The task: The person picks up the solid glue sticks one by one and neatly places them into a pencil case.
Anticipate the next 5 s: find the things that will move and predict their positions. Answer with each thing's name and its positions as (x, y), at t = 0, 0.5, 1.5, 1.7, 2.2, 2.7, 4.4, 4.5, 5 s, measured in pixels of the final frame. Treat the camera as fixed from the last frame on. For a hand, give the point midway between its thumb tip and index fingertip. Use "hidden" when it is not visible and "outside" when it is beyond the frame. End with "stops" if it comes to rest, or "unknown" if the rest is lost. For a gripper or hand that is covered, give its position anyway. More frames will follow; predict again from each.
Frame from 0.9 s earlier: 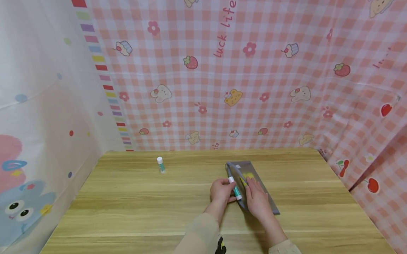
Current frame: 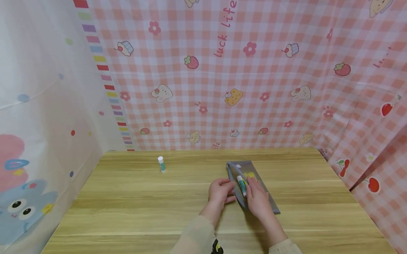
left hand: (230, 180) (219, 174) (184, 166) (179, 165) (167, 165) (159, 164) (162, 158) (162, 158) (165, 161)

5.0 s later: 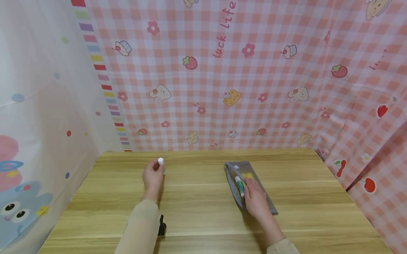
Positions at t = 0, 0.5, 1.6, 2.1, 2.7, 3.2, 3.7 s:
green and white glue stick: (162, 166) (174, 166) (206, 173) (217, 177) (229, 185) (232, 187) hidden
left hand: (163, 161) (175, 160) (204, 166) (215, 170) (226, 177) (230, 179) unknown

